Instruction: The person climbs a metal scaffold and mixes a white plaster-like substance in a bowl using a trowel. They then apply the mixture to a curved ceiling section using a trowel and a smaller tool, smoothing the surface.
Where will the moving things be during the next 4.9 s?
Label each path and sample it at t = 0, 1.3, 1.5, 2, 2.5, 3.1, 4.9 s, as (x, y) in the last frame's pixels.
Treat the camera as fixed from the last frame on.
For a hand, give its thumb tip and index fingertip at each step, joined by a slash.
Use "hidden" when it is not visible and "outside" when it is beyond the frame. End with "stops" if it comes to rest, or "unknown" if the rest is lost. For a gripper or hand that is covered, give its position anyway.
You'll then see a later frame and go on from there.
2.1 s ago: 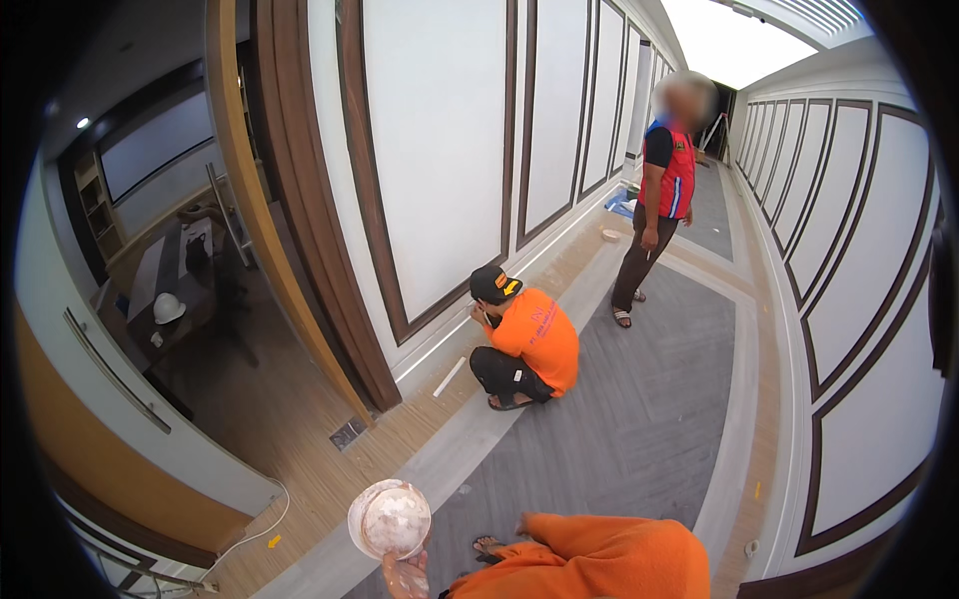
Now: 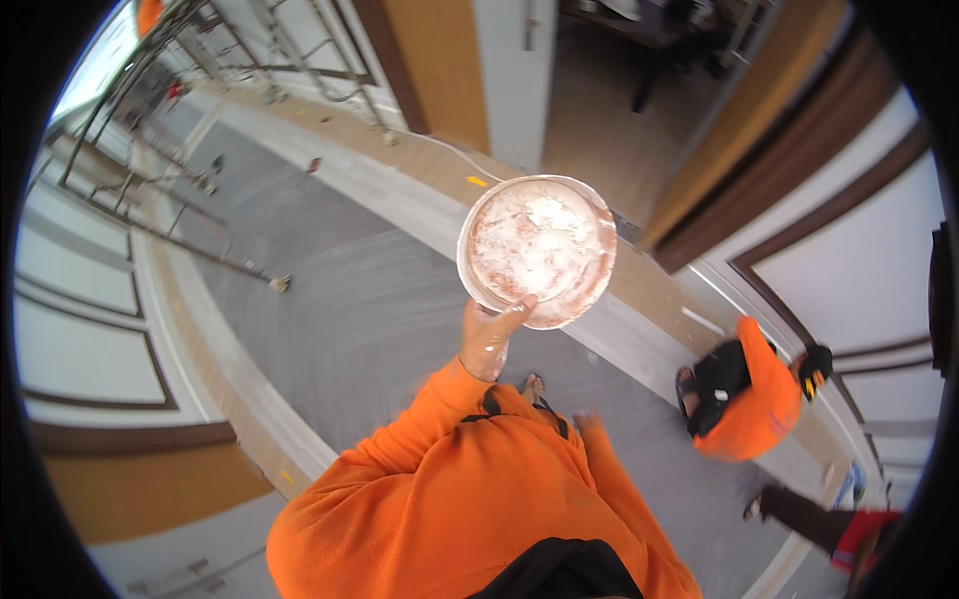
pink plastic bowl of white plaster: (536, 252) (380, 125) (368, 86) (331, 18) outside hidden hidden
left hand: (538, 289)/(526, 255) (367, 132)/(382, 136) (366, 95)/(365, 101) (323, 19)/(329, 26) outside (308, 69)/(310, 75) unknown
right hand: (577, 410)/(581, 404) (490, 182)/(491, 182) (498, 159)/(499, 158) (390, 24)/(387, 5) outside unknown

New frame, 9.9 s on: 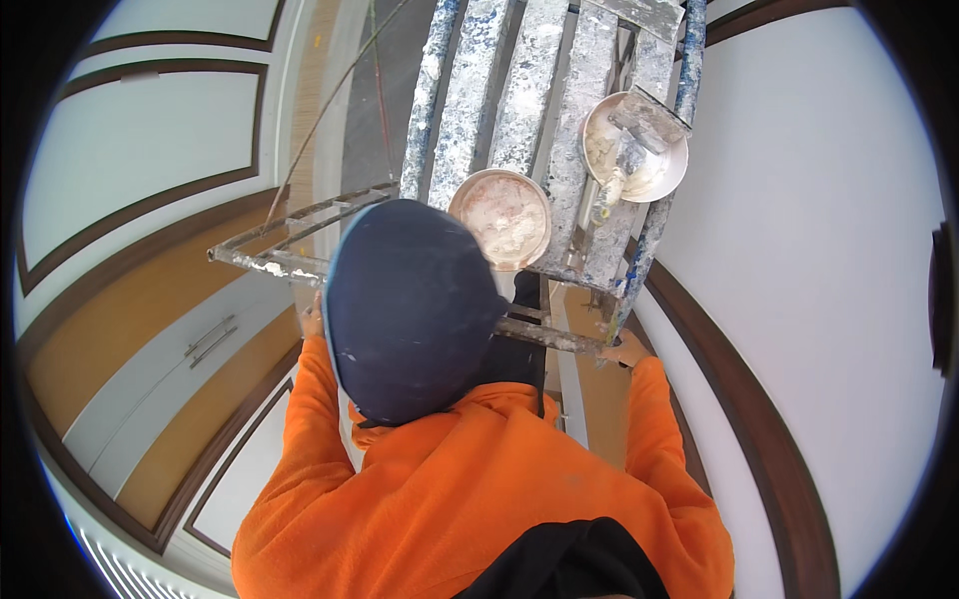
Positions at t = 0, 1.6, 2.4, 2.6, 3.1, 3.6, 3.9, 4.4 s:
pink plastic bowl of white plaster: (501, 219) (501, 219) (516, 45) (514, 11) (547, 3) (532, 27) stops
left hand: (316, 297)/(314, 310) (469, 165)/(461, 154) (379, 221)/(369, 223) (353, 273)/(339, 279) (318, 266)/(325, 274) (286, 166)/(283, 168) (434, 16)/(433, 7) (496, 11)/outside
right hand: (599, 355)/(602, 327) (534, 246)/(550, 230) (551, 82)/(563, 93) (565, 52)/(568, 52) (619, 30)/(619, 27) (589, 42)/(583, 33) (639, 48)/(635, 36) (602, 186)/(629, 179)

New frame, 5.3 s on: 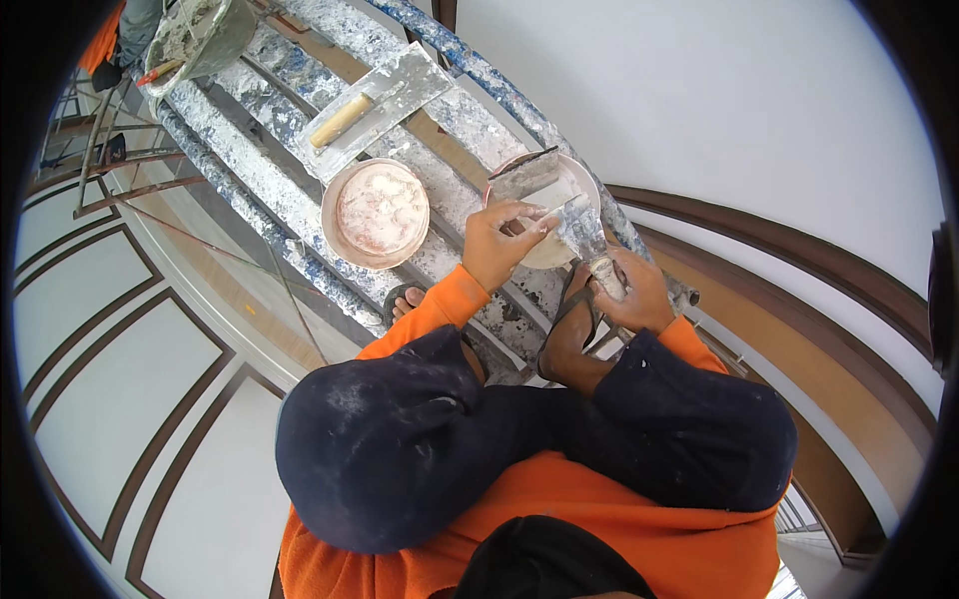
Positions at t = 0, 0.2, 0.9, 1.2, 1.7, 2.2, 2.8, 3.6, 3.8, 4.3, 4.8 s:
narrow putty knife with handle: (593, 253) (596, 258) (597, 250) (588, 245) (586, 240) (568, 254) (565, 247) (575, 247) (575, 240) (573, 249) (573, 249)
wide flat metal scraper blade: (524, 175) (524, 175) (524, 175) (538, 178) (549, 195) (564, 210) (553, 204) (563, 212) stops
left hand: (551, 225)/(543, 212) (548, 220)/(544, 214) (519, 228)/(538, 220) (520, 173)/(528, 145) (527, 210)/(530, 193) (544, 238)/(557, 198) (540, 240)/(551, 202) (548, 247)/(559, 212) (548, 234)/(555, 199) (549, 243)/(559, 207) (550, 243)/(561, 206)
right hand: (600, 288)/(606, 249) (599, 289)/(607, 259) (596, 278)/(605, 254) (589, 277)/(591, 250) (581, 265)/(582, 239) (560, 264)/(564, 232) (563, 268)/(566, 230) (571, 263)/(575, 228) (572, 263)/(577, 225) (570, 267)/(567, 234) (570, 268)/(566, 236)

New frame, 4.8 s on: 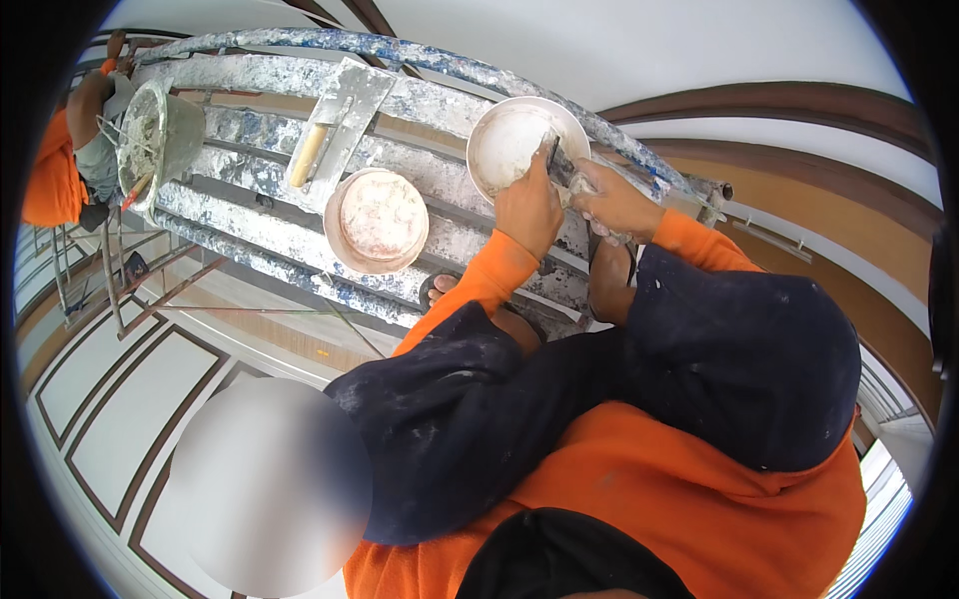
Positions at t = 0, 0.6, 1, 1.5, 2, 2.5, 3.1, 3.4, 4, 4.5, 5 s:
narrow putty knife with handle: (574, 181) (589, 180) (577, 177) (587, 171) (572, 160) (570, 175) (582, 181) (613, 179) (570, 212) (566, 214) (570, 200)
wide flat metal scraper blade: (550, 153) (560, 152) (546, 154) (556, 148) (511, 145) (541, 148) (555, 151) (497, 159) (485, 172) (484, 171) (500, 176)
left hand: (549, 184)/(544, 144) (559, 196)/(554, 156) (550, 186)/(539, 144) (562, 188)/(552, 147) (516, 165)/(497, 131) (544, 186)/(539, 145) (551, 175)/(547, 137) (494, 168)/(482, 143) (498, 186)/(494, 175) (499, 188)/(498, 177) (510, 193)/(506, 177)
right hand: (578, 201)/(564, 171) (586, 183)/(577, 141) (584, 197)/(574, 159) (589, 192)/(580, 156) (585, 181)/(579, 149) (572, 196)/(572, 160) (586, 199)/(585, 160) (625, 212)/(622, 194) (566, 218)/(553, 180) (563, 198)/(549, 171) (560, 179)/(546, 172)

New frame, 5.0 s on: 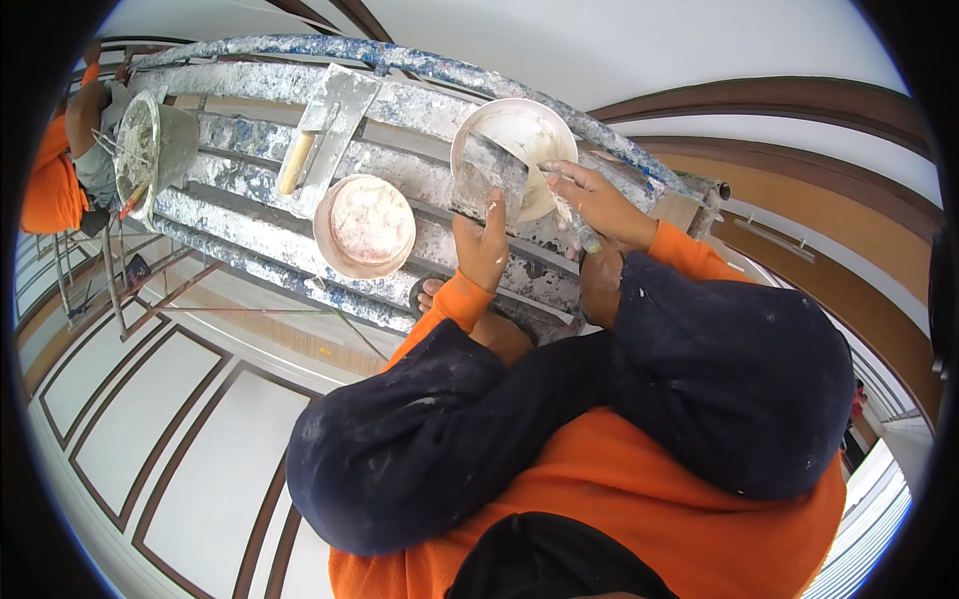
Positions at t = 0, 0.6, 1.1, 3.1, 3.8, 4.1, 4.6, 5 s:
narrow putty knife with handle: (560, 202) (599, 197) (580, 182) (568, 198) (565, 194) (560, 195) (575, 195) (590, 190)
wide flat metal scraper blade: (489, 178) (512, 212) (523, 209) (531, 207) (492, 181) (485, 181) (508, 187) (493, 177)
left hand: (498, 195)/(494, 179) (496, 233)/(527, 223) (510, 230)/(541, 221) (521, 229)/(541, 221) (490, 204)/(512, 190) (484, 200)/(502, 183) (497, 207)/(517, 190) (483, 202)/(512, 185)
right hand: (549, 181)/(537, 173) (620, 209)/(595, 195) (592, 194)/(575, 182) (566, 192)/(552, 183) (573, 202)/(562, 192) (572, 204)/(558, 195) (574, 195)/(562, 183) (594, 201)/(581, 192)

